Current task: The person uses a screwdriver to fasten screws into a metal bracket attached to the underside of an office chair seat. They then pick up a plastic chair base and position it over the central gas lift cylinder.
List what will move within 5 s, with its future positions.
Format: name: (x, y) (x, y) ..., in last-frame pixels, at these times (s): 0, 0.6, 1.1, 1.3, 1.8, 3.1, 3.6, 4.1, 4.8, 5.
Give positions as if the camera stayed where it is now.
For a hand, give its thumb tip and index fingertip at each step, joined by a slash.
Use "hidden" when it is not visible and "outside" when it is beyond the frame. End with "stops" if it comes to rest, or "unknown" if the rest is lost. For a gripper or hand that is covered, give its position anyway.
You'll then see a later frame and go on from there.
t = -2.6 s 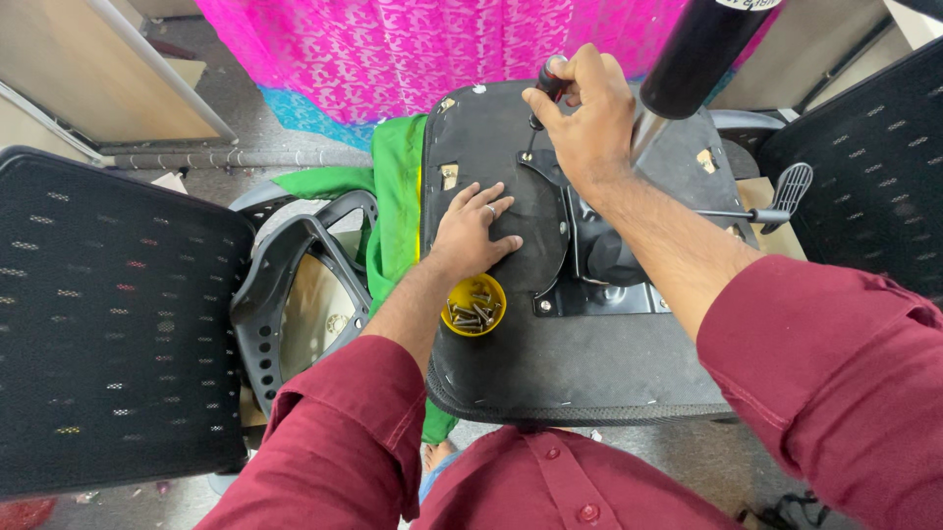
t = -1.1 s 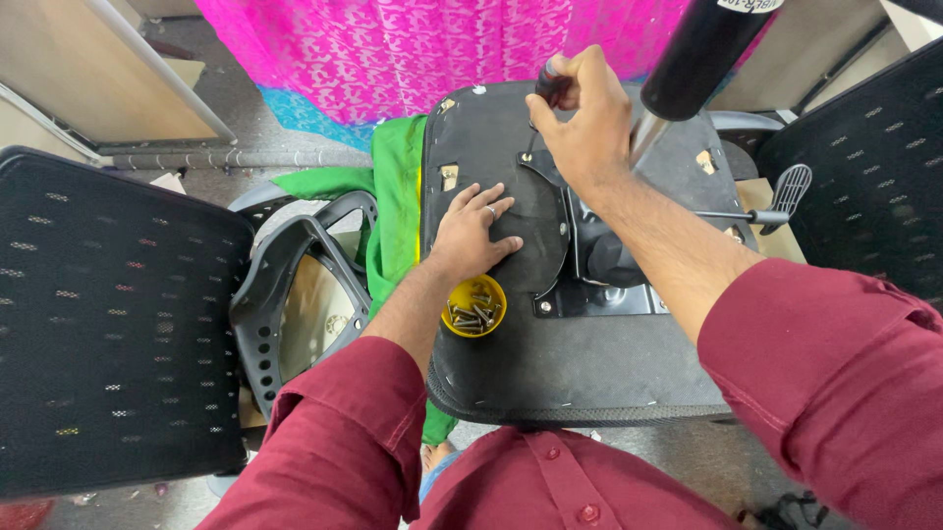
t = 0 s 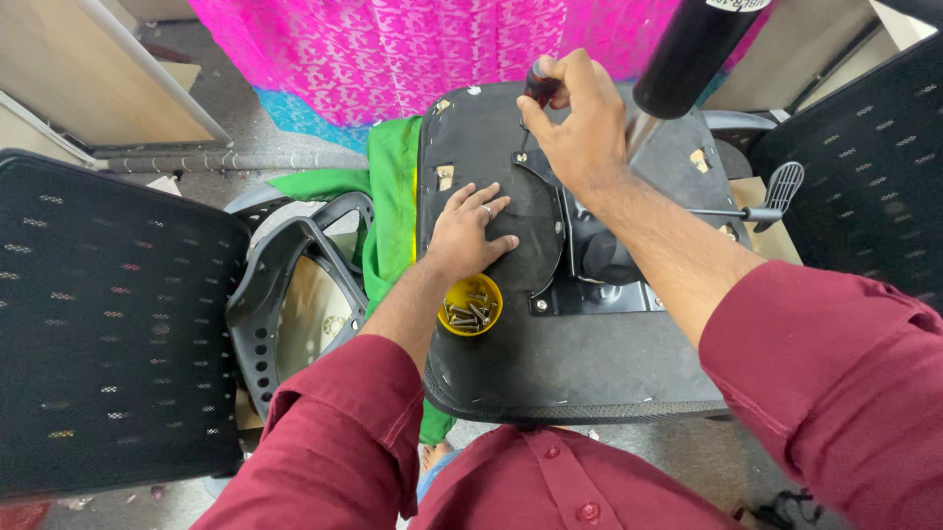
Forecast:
red and black screwdriver: (536, 91) (531, 186) (568, 201) (587, 197) (590, 198) (529, 210) (545, 209) stops
yellow bowl of screws: (469, 305) (469, 305) (475, 302) (480, 272) (473, 227) (492, 189) stops
black plastic loop armrest: (295, 306) (295, 306) (295, 306) (295, 306) (295, 306) (306, 351) (321, 334) (316, 322) (317, 314) (304, 316)
left hand: (513, 245)/(504, 200) (471, 240)/(459, 202) (489, 348)/(457, 256) (499, 317)/(458, 228) (495, 260)/(449, 190) (387, 364)/(364, 353) (421, 357)/(417, 348) (424, 329)/(408, 332) (410, 308)/(393, 322) (391, 299)/(384, 315)
right hand: (523, 104)/(547, 71) (523, 191)/(552, 157) (554, 212)/(604, 167) (586, 192)/(642, 153) (573, 204)/(629, 175) (516, 254)/(531, 232) (430, 298)/(428, 293) stops

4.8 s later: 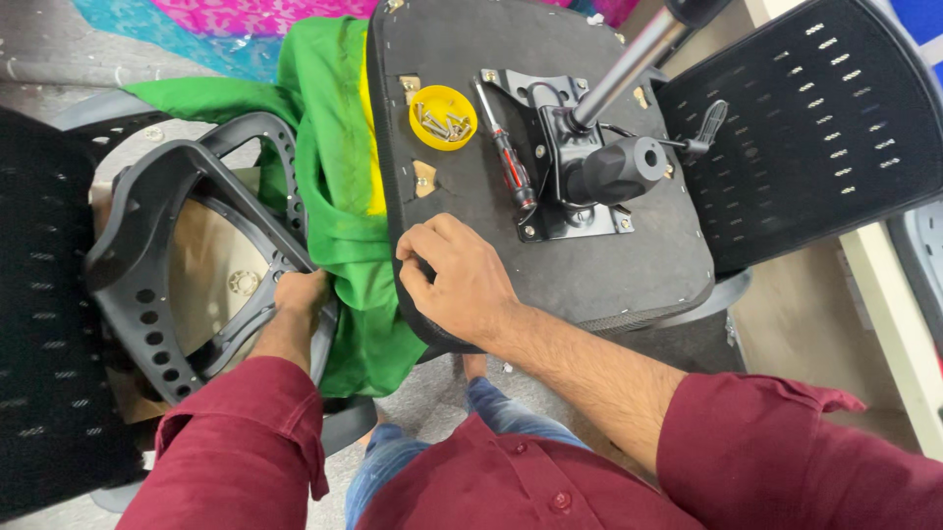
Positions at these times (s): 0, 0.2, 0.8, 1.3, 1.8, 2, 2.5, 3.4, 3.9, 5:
black plastic loop armrest: (203, 268) (186, 271) (174, 346) (398, 335) (595, 319) (607, 304) (674, 334) (776, 306) outside (583, 312)
left hand: (330, 264)/(305, 280) (310, 253)/(296, 272) (301, 258)/(309, 270) (524, 300)/(485, 280) (387, 241)/(312, 197) (402, 248)/(374, 240) (451, 225)/(453, 236) (491, 268)/(482, 268) (545, 239)/(514, 209) (425, 303)/(407, 196)
right hand: (412, 264)/(408, 255) (409, 265)/(407, 256) (365, 259)/(378, 247) (464, 253)/(455, 195) (624, 252)/(594, 174) (638, 244)/(613, 184) (692, 238)/(677, 218) (791, 105)/(730, 128) (865, 128)/(747, 108) (564, 223)/(551, 214)

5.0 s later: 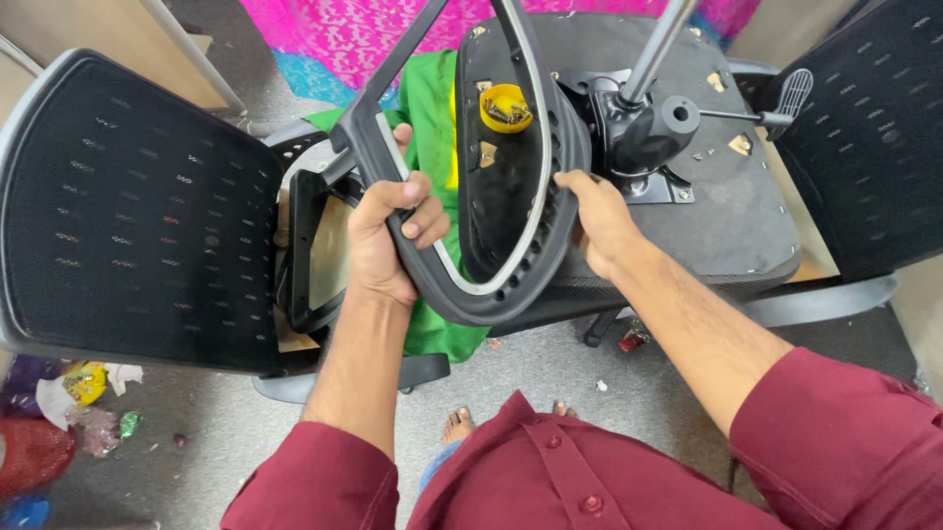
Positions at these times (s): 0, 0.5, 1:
black plastic loop armrest: (464, 155) (487, 149) (483, 146)
left hand: (407, 190)/(405, 130) (401, 166)/(408, 179) (389, 179)/(397, 178)
right hand: (557, 175)/(557, 176) (564, 168)/(564, 169) (568, 157)/(564, 162)

